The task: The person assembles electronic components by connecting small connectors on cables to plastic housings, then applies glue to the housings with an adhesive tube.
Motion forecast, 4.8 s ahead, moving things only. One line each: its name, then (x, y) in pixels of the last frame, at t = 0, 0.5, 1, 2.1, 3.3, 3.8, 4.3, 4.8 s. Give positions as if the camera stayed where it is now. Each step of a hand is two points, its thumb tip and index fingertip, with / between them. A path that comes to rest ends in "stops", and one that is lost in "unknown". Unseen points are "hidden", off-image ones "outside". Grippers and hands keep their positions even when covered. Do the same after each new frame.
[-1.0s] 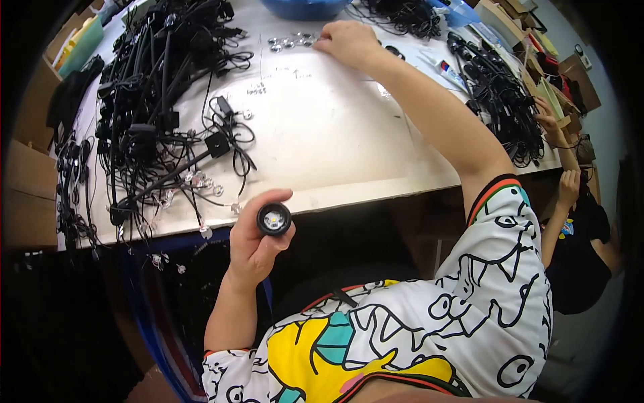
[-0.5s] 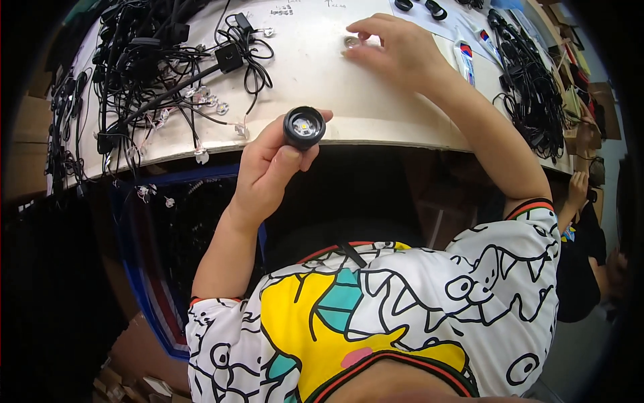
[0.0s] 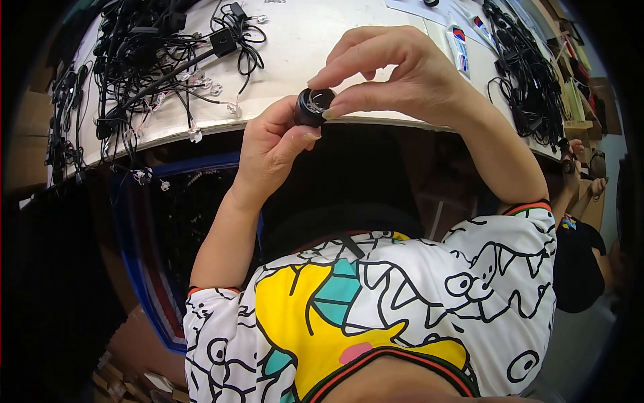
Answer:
black cylindrical LED housing with cable: (313, 107) (320, 122) (310, 122) (344, 128) (328, 154) (334, 171) (274, 94) (291, 98)
small clear lens: (319, 99) (322, 119) (311, 120) hidden hidden hidden hidden hidden
black plastic ring cap: hidden outside (338, 15) (360, 117) (342, 144) (346, 159) (271, 82) (300, 88)
left hand: (316, 129)/(319, 114) (328, 139)/(331, 121) (315, 138)/(321, 122) (347, 150)/(350, 127) (329, 155)/(322, 136) (343, 187)/(336, 169) (288, 119)/(298, 94) (311, 116)/(325, 94)
right hand: (343, 109)/(323, 90) outside (338, 25)/(342, 14) (371, 139)/(357, 105) (357, 182)/(369, 130) (348, 177)/(352, 170) (348, 169)/(345, 168) (371, 159)/(354, 156)

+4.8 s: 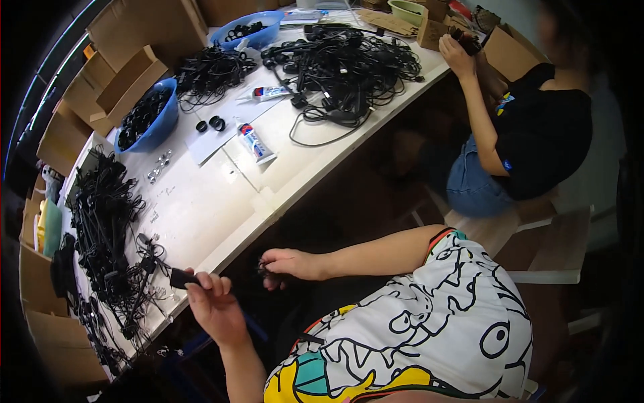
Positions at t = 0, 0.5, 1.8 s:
black cylindrical LED housing with cable: (183, 279) (253, 49) hidden
left hand: (187, 286)/(190, 268) (224, 241)/(210, 217) (100, 299)/(104, 299)
right hand: (267, 267)/(261, 272) (335, 91)/(317, 73) (185, 236)/(174, 249)

